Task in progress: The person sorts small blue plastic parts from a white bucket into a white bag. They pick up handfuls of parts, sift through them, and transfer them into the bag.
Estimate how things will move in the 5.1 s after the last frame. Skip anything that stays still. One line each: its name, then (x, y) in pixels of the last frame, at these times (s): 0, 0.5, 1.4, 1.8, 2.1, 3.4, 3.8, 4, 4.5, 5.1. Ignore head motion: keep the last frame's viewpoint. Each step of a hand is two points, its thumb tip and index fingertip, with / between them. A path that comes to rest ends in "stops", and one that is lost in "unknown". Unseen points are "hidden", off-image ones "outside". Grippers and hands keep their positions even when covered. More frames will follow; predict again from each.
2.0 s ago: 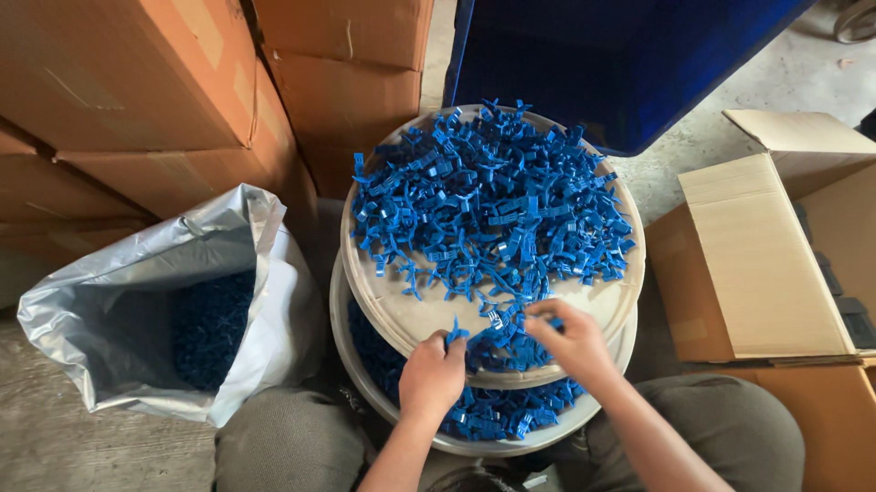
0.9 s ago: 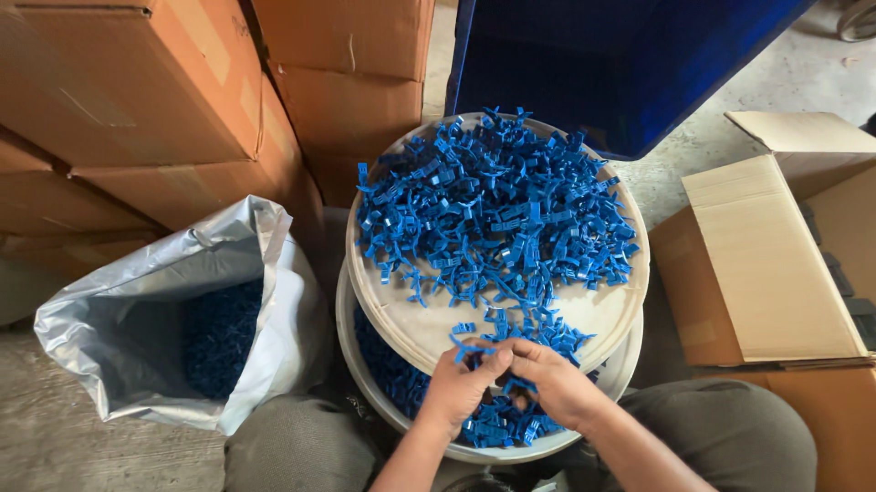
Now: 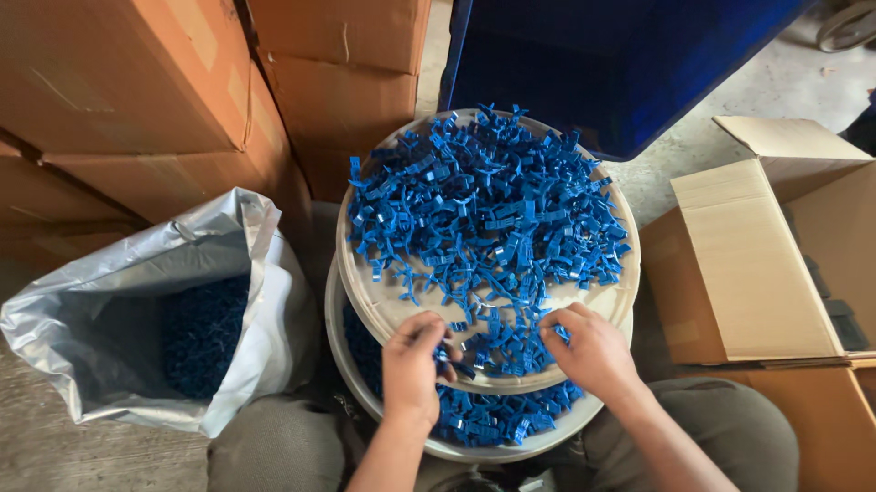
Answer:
handful of blue plastic parts: (443, 358) (395, 338) (445, 329) (458, 327) (459, 335) (445, 307) (422, 309) (424, 320) (420, 322) (377, 314)
left hand: (440, 326)/(441, 320) (376, 305)/(376, 283) (467, 320)/(457, 341) (478, 328)/(476, 330) (456, 334)/(461, 322) (439, 311)/(440, 297) (432, 306)/(434, 306) (422, 297)/(433, 293) (421, 293)/(424, 300) (362, 284)/(363, 276)
right hand: (546, 335)/(548, 330) (529, 320)/(529, 308) (490, 310)/(498, 311) (484, 348)/(492, 344) (483, 329)/(494, 319) (471, 327)/(476, 310) (448, 313)/(445, 303) (451, 321)/(454, 303) (459, 269)/(472, 251) (413, 314)/(406, 287)

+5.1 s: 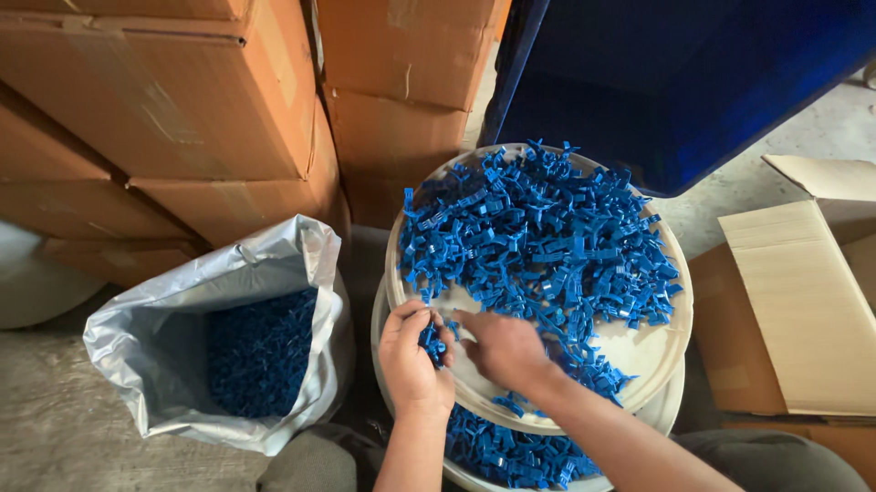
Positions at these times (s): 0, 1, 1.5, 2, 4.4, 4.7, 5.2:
handful of blue plastic parts: (434, 343) (467, 351) (482, 345) (527, 376) hidden (531, 376) (542, 390)
left hand: (422, 312)/(421, 305) (458, 312)/(464, 311) (515, 339)/(500, 346) (516, 375)/(523, 363) (468, 356)/(466, 349) (543, 383)/(538, 374) (565, 399)/(559, 390)
right hand: (464, 344)/(458, 316) (512, 321)/(534, 326) (528, 354)/(539, 354) (535, 400)/(542, 390) (496, 320)/(500, 316) (564, 370)/(567, 374) (572, 384)/(577, 389)

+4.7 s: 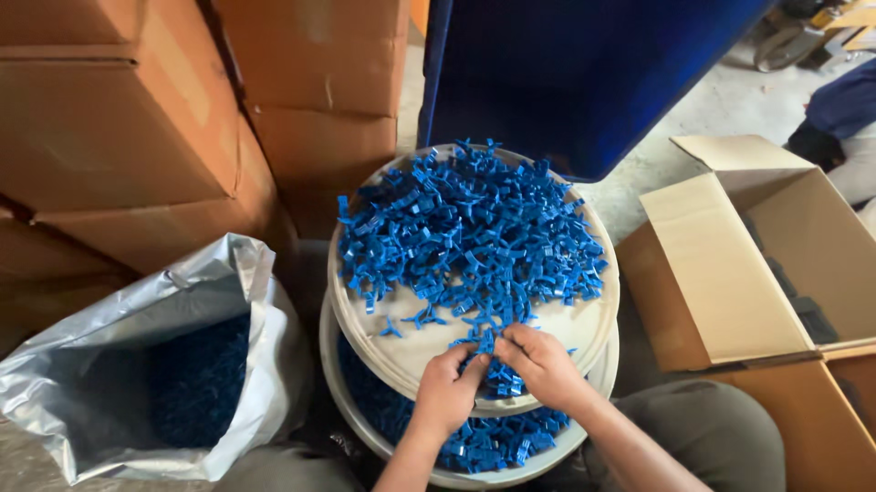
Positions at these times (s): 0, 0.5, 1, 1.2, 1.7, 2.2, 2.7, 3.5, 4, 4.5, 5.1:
handful of blue plastic parts: (476, 355) (483, 366) (487, 372) (491, 370) (485, 362) (486, 358) (486, 366) (199, 307) hidden hidden hidden
left hand: (486, 360)/(484, 354) (503, 370)/(500, 364) (507, 371)/(492, 393) (503, 367)/(489, 389) (494, 363)/(497, 362) (503, 367)/(501, 374) (483, 358)/(490, 373) (219, 313)/(238, 323) (324, 341)/(301, 324) (490, 409)/(488, 403) (317, 336)/(319, 351)
right hand: (505, 345)/(510, 350) (511, 356)/(517, 361) (516, 363)/(508, 327) (507, 363)/(515, 338) (528, 357)/(524, 333) (517, 362)/(511, 328) (502, 378)/(497, 365) (566, 306)/(561, 293) (530, 340)/(527, 312) (502, 399)/(493, 371) (578, 347)/(569, 323)

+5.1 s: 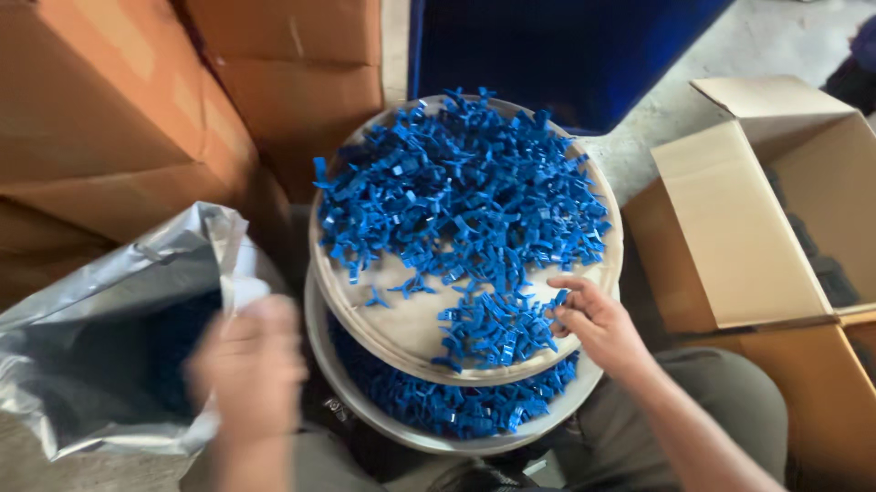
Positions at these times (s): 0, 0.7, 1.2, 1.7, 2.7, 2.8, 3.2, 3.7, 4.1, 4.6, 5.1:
small heap of blue plastic parts: (495, 331) (495, 331) (492, 336) (480, 367) hidden hidden hidden hidden hidden hidden hidden
left hand: (275, 311)/(280, 326) (444, 341)/(417, 307) (482, 357)/(462, 301) (489, 336)/(461, 315) (397, 305)/(377, 271) (402, 312)/(381, 276) (392, 315)/(381, 283) (417, 311)/(408, 281) (409, 307)/(391, 280) (445, 328)/(433, 277) (446, 318)/(447, 306)
right hand: (562, 314)/(553, 288) (537, 359)/(532, 292) (504, 362)/(494, 307) (479, 390)/(475, 348) (458, 311)/(450, 283) (428, 308)/(414, 274) (433, 353)/(426, 324) (471, 321)/(466, 304) (463, 378)/(455, 351) (526, 292)/(534, 268) (530, 315)/(535, 302)

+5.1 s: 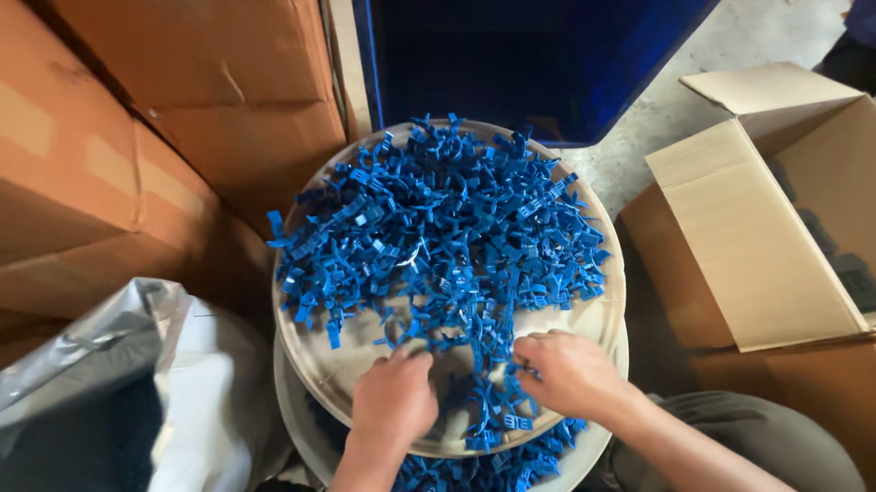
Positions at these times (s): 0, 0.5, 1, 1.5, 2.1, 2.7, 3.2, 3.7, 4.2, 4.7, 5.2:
handful of blue plastic parts: hidden hidden hidden hidden (409, 374) (418, 388) (430, 387) (448, 406) (460, 401) (435, 396) (426, 388)
left hand: (426, 384)/(426, 368) (483, 370)/(479, 378) (437, 354)/(443, 358) (438, 359)/(442, 353) (442, 368)/(436, 378) (449, 380)/(444, 381) (458, 397)/(446, 403) (473, 431)/(468, 429) (472, 414)/(458, 420) (432, 384)/(432, 386) (450, 386)/(443, 382)
right hand: (520, 377)/(525, 360) (495, 416)/(496, 401) (501, 365)/(505, 331) (467, 390)/(481, 365) (450, 405)/(453, 387) (459, 408)/(463, 388) (484, 395)/(470, 350) (460, 410)/(460, 397) (469, 402)/(467, 385) (518, 353)/(533, 338) (497, 356)/(508, 345)

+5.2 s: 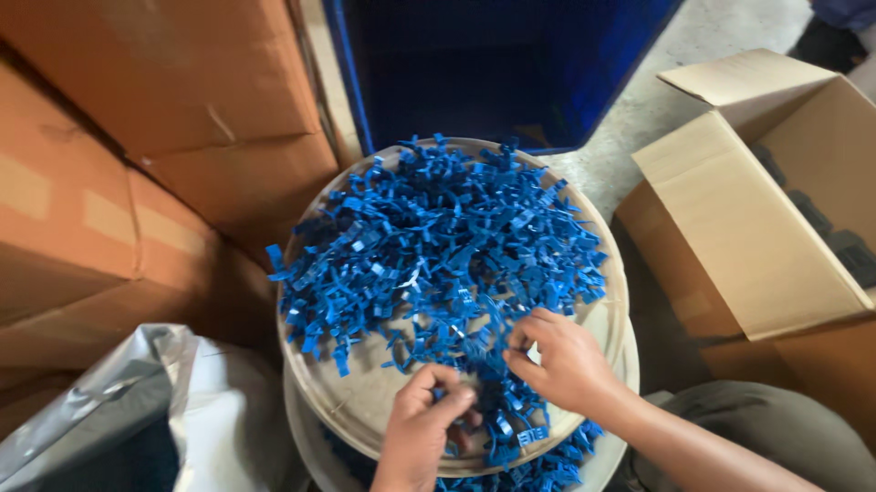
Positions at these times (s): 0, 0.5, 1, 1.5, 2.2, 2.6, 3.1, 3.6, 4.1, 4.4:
handful of blue plastic parts: (442, 396) (439, 380) (447, 381) (448, 380) (481, 402) (433, 381) (438, 398) (437, 407) (454, 387) hidden
left hand: (465, 392)/(459, 389) (464, 382)/(469, 396) (463, 384)/(455, 401) (468, 373)/(473, 388) (485, 407)/(486, 409) (420, 361)/(435, 366) (420, 371)/(434, 379) (441, 369)/(444, 385) (477, 376)/(481, 381) (477, 403)/(475, 386)
right hand: (509, 359)/(519, 348) (481, 405)/(484, 387) (489, 369)/(495, 370) (491, 379)/(502, 368) (492, 413)/(489, 392) (527, 368)/(519, 350) (501, 374)/(495, 363) (506, 380)/(502, 368) (494, 390)/(498, 382) (501, 408)/(504, 397)

